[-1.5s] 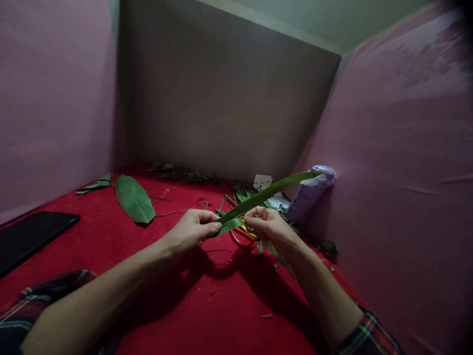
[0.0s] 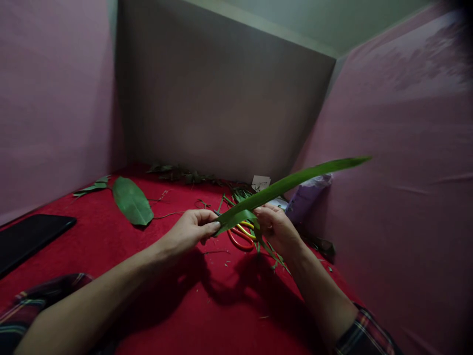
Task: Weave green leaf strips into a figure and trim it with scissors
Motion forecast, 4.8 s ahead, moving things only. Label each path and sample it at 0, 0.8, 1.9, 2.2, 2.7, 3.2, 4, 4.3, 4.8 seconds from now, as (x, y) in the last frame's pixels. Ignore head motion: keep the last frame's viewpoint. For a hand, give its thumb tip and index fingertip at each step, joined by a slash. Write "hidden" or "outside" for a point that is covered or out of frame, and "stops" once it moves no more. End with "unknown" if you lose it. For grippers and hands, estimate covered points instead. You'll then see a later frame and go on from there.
long split green leaf: (279, 188) (277, 189) (255, 193) (252, 190) (247, 189) (243, 188) (240, 194) (242, 212) (225, 228)
left hand: (223, 225)/(219, 232) (224, 225)/(217, 230) (221, 219)/(216, 222) (224, 219)/(217, 222) (222, 221)/(217, 223) (216, 218)/(210, 222) (217, 212)/(211, 219) (212, 206)/(208, 213) (214, 206)/(214, 208)
right hand: (255, 210)/(264, 217) (260, 207)/(259, 215) (243, 226)/(238, 223) (230, 240)/(224, 237) (232, 240)/(224, 237) (230, 241)/(222, 241) (240, 224)/(236, 211) (236, 222)/(233, 227) (234, 224)/(236, 239)

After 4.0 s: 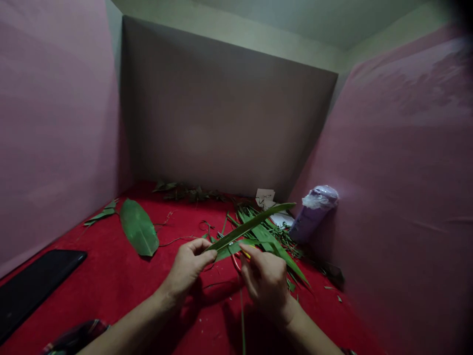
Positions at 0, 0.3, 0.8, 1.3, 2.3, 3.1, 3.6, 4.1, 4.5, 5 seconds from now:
long split green leaf: (244, 229) (246, 248) (229, 269) (242, 280) (241, 280) (231, 231) (233, 206) (240, 214) (249, 218) (245, 223)
left hand: (221, 251)/(215, 258) (216, 245)/(212, 251) (218, 245)/(218, 246) (217, 246)/(217, 254) (215, 240)/(216, 251) (214, 249)/(210, 248) (211, 247)/(208, 245) (215, 249)/(207, 249) (213, 249)/(209, 244) (212, 247)/(216, 239)
right hand: (245, 261)/(240, 247) (240, 259)/(238, 263) (238, 265)/(240, 280) (236, 259)/(242, 276) (235, 258)/(243, 272) (240, 222)/(243, 223) (248, 253)/(234, 246) (231, 267)/(223, 262) (237, 262)/(228, 257) (239, 263)/(230, 256)

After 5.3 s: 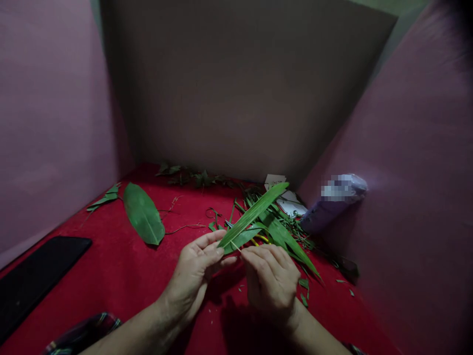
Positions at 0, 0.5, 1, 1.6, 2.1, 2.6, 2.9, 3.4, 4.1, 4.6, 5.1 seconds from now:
long split green leaf: (252, 214) (256, 212) (260, 215) (263, 211) (262, 211) (258, 205) (263, 207) (251, 200) (251, 201) (254, 204) (254, 206)
left hand: (228, 249)/(226, 233) (227, 247)/(227, 233) (228, 246)/(234, 236) (229, 247)/(234, 236) (229, 247)/(232, 234) (232, 252)/(234, 243) (232, 251)/(230, 246) (234, 252)/(233, 255) (235, 249)/(234, 255) (236, 252)/(235, 258) (235, 252)/(234, 259)
right hand: (251, 262)/(242, 257) (246, 262)/(242, 258) (246, 260)/(242, 255) (247, 261)/(242, 255) (248, 262)/(242, 255) (246, 263)/(241, 255) (247, 263)/(240, 254) (245, 259)/(244, 255) (246, 260)/(243, 258) (247, 257)/(245, 253) (252, 253)/(251, 249)

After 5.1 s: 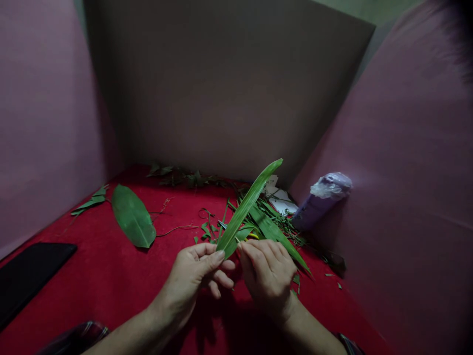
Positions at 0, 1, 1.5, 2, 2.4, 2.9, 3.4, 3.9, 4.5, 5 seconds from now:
long split green leaf: (245, 205) (253, 213) (252, 183) (280, 257) (273, 258) (265, 239) (247, 270) (228, 276) (219, 249) (219, 244)
red and yellow handled scissors: (249, 238) (249, 238) (249, 238) (249, 238) (249, 238) (244, 250) (243, 241) (252, 236) (252, 283) (249, 274)
left hand: (227, 252)/(226, 259) (227, 255)/(219, 263) (195, 230)/(191, 231) (202, 231)/(199, 244) (204, 229)/(202, 243) (197, 222)/(202, 227) (177, 212)/(180, 215) (191, 214)/(190, 230) (188, 210)/(187, 230) (186, 210)/(185, 228)
right hand: (244, 252)/(242, 248) (288, 213)/(288, 215) (289, 213)/(287, 216) (259, 230)/(257, 234) (256, 231)/(253, 229) (254, 243)/(250, 245) (252, 250)/(247, 246) (251, 248)/(248, 228) (249, 295)/(243, 284) (248, 283)/(242, 278)

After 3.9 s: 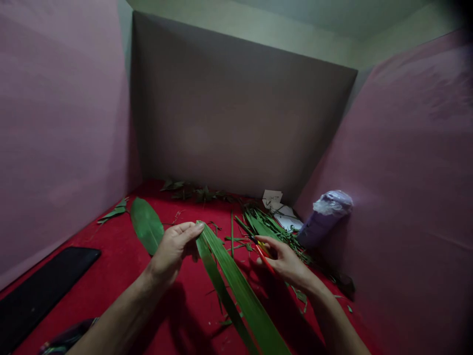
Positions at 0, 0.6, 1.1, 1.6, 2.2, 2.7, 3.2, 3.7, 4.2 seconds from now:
long split green leaf: (236, 281) (229, 257) (229, 252) stops
red and yellow handled scissors: (258, 247) (257, 277) (254, 270) (250, 271) (251, 270) stops
right hand: (257, 261)/(254, 241) (255, 298)/(250, 291) (254, 286)/(249, 286) (247, 291)/(243, 286) (245, 291)/(244, 284) (244, 294)/(244, 284) (254, 292)/(242, 284) (248, 288)/(243, 280) (254, 288)/(242, 283)

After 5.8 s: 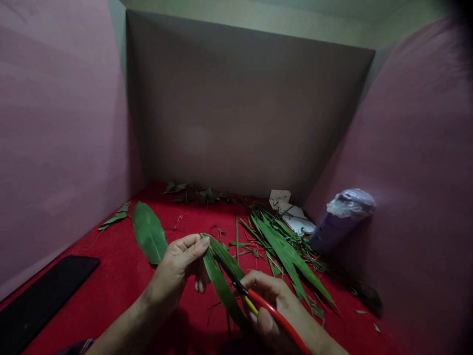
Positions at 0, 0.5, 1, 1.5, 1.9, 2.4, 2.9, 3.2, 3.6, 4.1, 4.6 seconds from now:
right hand: (258, 320)/(243, 303) (253, 314)/(246, 299) (243, 323)/(247, 301) (249, 326)/(245, 302) (256, 321)/(243, 306) (263, 329)/(244, 308) (260, 333)/(243, 307) (264, 330)/(243, 309) (267, 327)/(245, 309) (262, 327)/(244, 309) (257, 327)/(245, 305)

